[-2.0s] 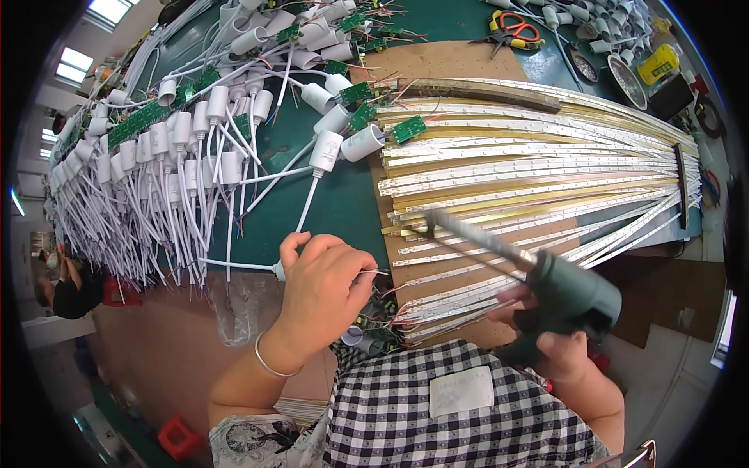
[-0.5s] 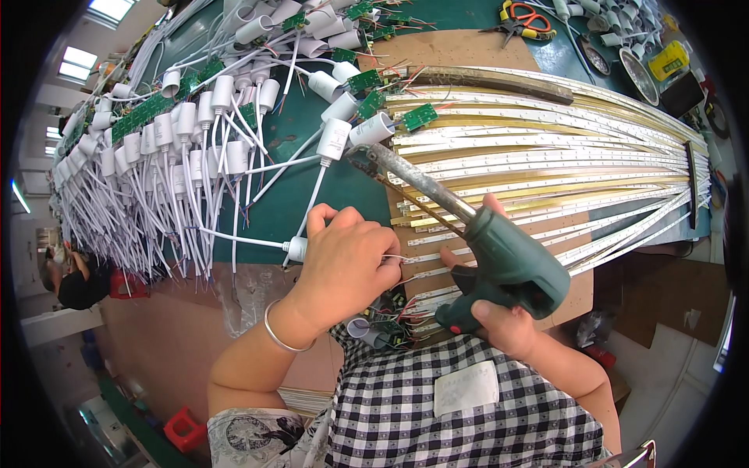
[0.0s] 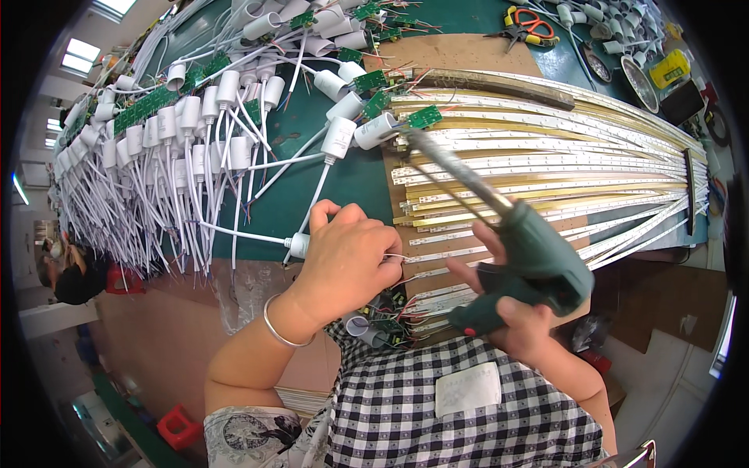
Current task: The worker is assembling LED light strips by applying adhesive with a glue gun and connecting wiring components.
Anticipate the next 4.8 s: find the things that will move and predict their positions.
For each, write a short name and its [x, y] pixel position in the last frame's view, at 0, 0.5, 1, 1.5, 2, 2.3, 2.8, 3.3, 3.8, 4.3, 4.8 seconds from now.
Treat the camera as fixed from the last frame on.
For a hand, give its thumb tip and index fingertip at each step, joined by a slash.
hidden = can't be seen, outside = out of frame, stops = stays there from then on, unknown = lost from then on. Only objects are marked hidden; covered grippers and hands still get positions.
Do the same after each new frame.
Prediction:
green soldering gun: [529, 246] [535, 314] [526, 309] [528, 313] [524, 314] [528, 315] [539, 318] [526, 317] [567, 302] [517, 261] [521, 261]
right hand: [494, 297]/[504, 216] [519, 347]/[516, 318] [510, 343]/[508, 324] [512, 347]/[511, 320] [511, 348]/[508, 317] [509, 350]/[508, 324] [512, 355]/[508, 329] [507, 348]/[506, 322] [543, 346]/[541, 288] [487, 315]/[513, 208] [487, 314]/[511, 211]

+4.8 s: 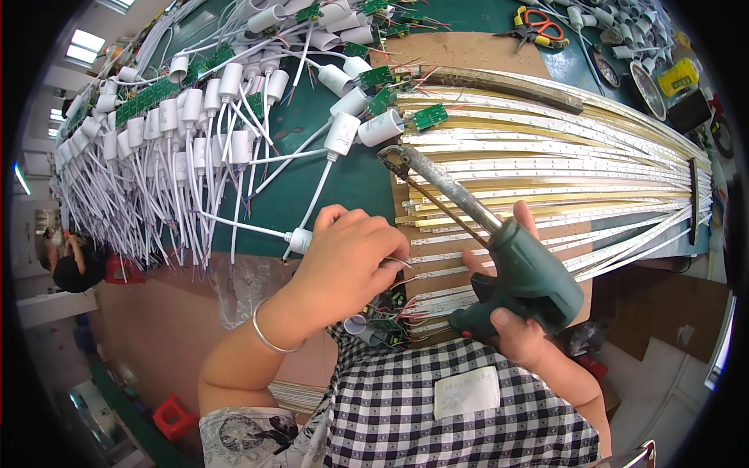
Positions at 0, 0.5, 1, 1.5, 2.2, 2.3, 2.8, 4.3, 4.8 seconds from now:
green soldering gun: [522, 264] [522, 264] [530, 262] [533, 329] [523, 328] [527, 329] [551, 316] [602, 267] [607, 276]
white end cap with cable and circuit board: [300, 241] [300, 245] [302, 242] [302, 239] [303, 240] [301, 241] [301, 241] [336, 309] [336, 309]
white end cap with cable and circuit board: [380, 128] [380, 128] [380, 128] [380, 128] [380, 128] [380, 128] [380, 128] [380, 128] [361, 163]
left hand: [394, 264]/[393, 260] [393, 265]/[394, 261] [392, 262]/[393, 262] [393, 260]/[394, 263] [395, 260]/[397, 262] [394, 260]/[397, 261] [393, 263]/[395, 262] [387, 238]/[378, 214] [448, 111]/[432, 103]
right hand: [487, 317]/[514, 214] [487, 315]/[517, 212] [502, 313]/[520, 217] [509, 360]/[508, 337] [504, 353]/[505, 327] [506, 351]/[507, 326] [526, 349]/[527, 314] [587, 303]/[585, 256] [593, 308]/[585, 269]

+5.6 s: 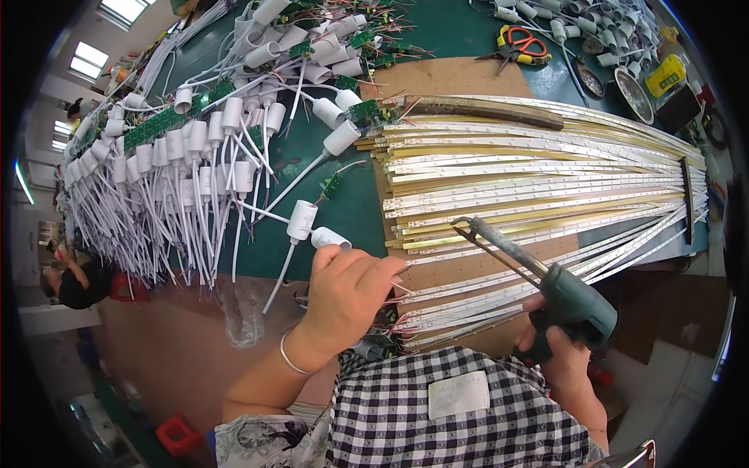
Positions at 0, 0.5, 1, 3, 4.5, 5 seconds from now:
green soldering gun: [564, 295] [554, 299] [537, 320] [531, 333] [527, 329] [520, 332]
right hand: [549, 331]/[546, 285] [535, 336]/[530, 295] [520, 355]/[513, 322] [506, 364]/[506, 340] [507, 365]/[508, 341] [501, 364]/[499, 338]

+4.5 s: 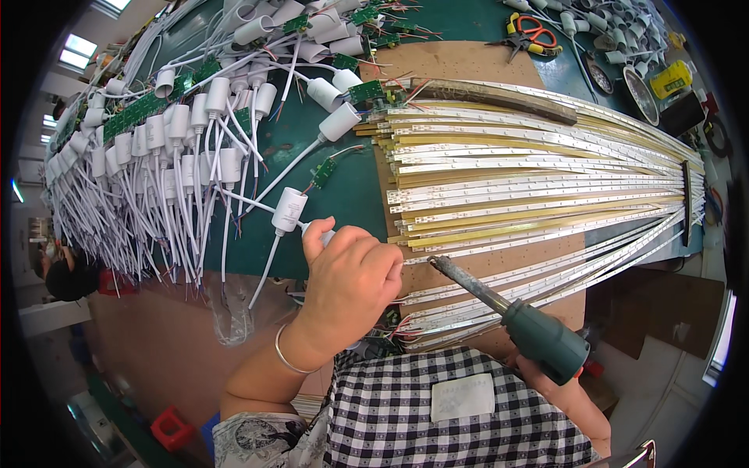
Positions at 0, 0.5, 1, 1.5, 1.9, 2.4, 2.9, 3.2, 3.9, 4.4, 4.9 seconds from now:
green soldering gun: [530, 328] [524, 331] [519, 332] [542, 326] [544, 324] [528, 330] [522, 329] [536, 325] [541, 323] [571, 313] [571, 306]
white end cap with cable and circuit board: [322, 235] [323, 235] [323, 235] [323, 236] [322, 235] [321, 237] [323, 234] [324, 234] [323, 236] [322, 249] [329, 296]
left hand: [388, 264]/[392, 262] [390, 265]/[393, 267] [390, 265]/[394, 265] [391, 267]/[393, 267] [391, 267]/[393, 266] [393, 268]/[395, 267] [394, 268]/[399, 268] [395, 267]/[398, 269] [394, 266]/[397, 267] [325, 263]/[347, 243] [322, 264]/[326, 229]
right hand: [509, 363]/[510, 339] [504, 363]/[503, 337] [501, 358]/[503, 333] [515, 361]/[520, 325] [517, 356]/[522, 320] [506, 366]/[507, 339] [502, 363]/[505, 338] [508, 361]/[510, 334] [519, 356]/[520, 325] [551, 347]/[554, 304] [553, 338]/[545, 305]

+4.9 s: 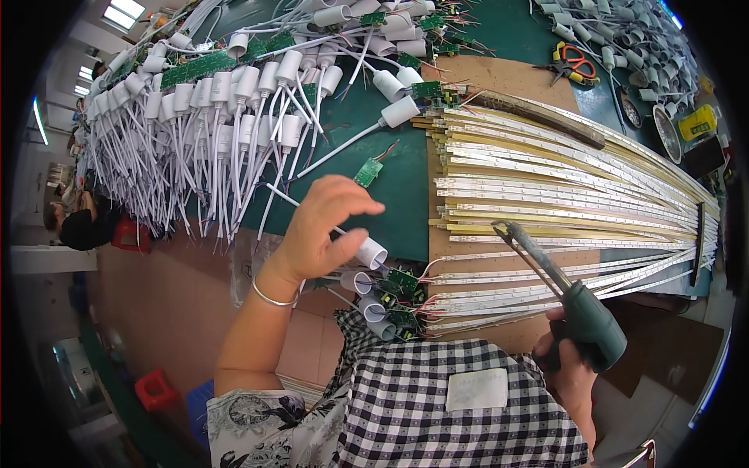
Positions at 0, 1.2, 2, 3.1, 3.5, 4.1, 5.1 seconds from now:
green soldering gun: [583, 312] [589, 310] [574, 311] [555, 320] [539, 326] [531, 323] [546, 328]
white end cap with cable and circuit board: hidden [336, 178] [356, 212] [356, 207] stops
left hand: [364, 235]/[375, 203] [408, 192]/[411, 168] [428, 250]/[427, 244] [431, 243]/[430, 244] stops
right hand: [563, 340]/[559, 310] [565, 339]/[563, 306] [551, 340]/[559, 303] [532, 351]/[541, 319] [513, 359]/[521, 331] [512, 349]/[519, 322] [517, 355]/[525, 329]

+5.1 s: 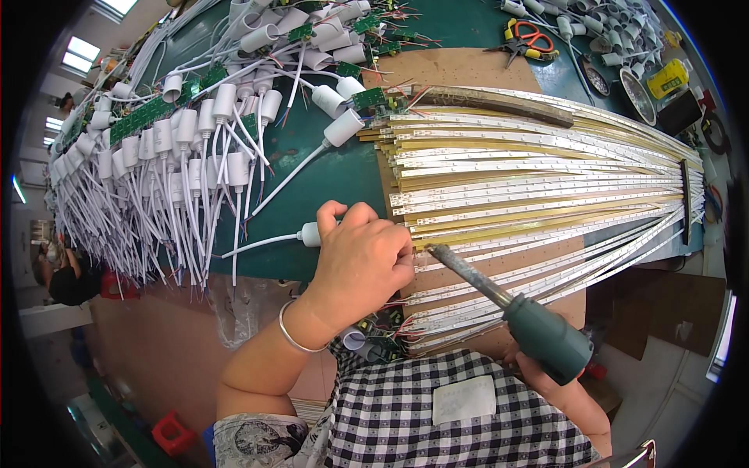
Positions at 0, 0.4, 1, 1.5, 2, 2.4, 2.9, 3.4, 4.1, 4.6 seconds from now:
green soldering gun: [534, 325] [542, 322] [536, 330] [532, 329] [534, 328] [520, 329] [557, 320] [562, 321] [582, 307] [597, 290]
white end cap with cable and circuit board: [314, 234] [312, 234] [310, 245] [309, 243] [310, 241] [310, 241] [311, 241] [312, 244] [316, 267] hidden
long white LED strip: [545, 234] [545, 234] [545, 234] [545, 234] [545, 234] [545, 234] [545, 234] [552, 245] [547, 256] [547, 256]
left hand: [399, 255]/[396, 261] [398, 256]/[394, 259] [394, 271]/[390, 276] [397, 274]/[397, 273] [398, 268]/[399, 270] unknown
right hand: [508, 357]/[511, 330] [515, 353]/[516, 330] [514, 365]/[518, 337] [512, 364]/[514, 337] [512, 363]/[514, 336] [503, 363]/[504, 336] [536, 352]/[541, 313] [543, 353]/[541, 313] [560, 340]/[558, 298] [577, 325]/[574, 284]

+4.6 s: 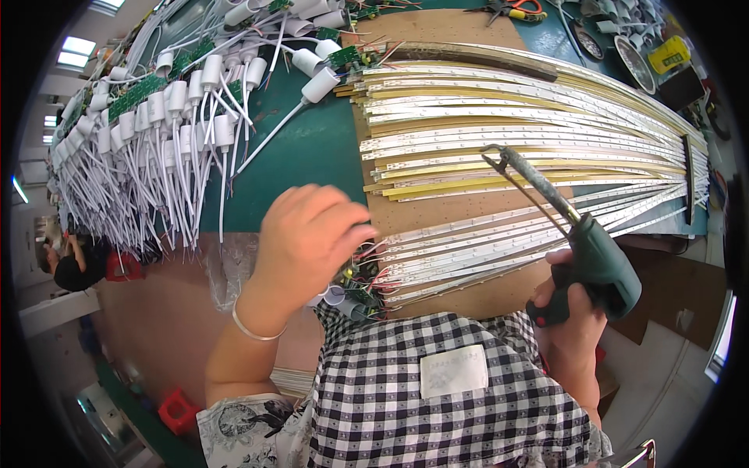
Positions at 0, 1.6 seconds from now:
long white LED strip: [536, 185] [541, 201]
left hand: [370, 235]/[362, 222] [396, 221]/[397, 213]

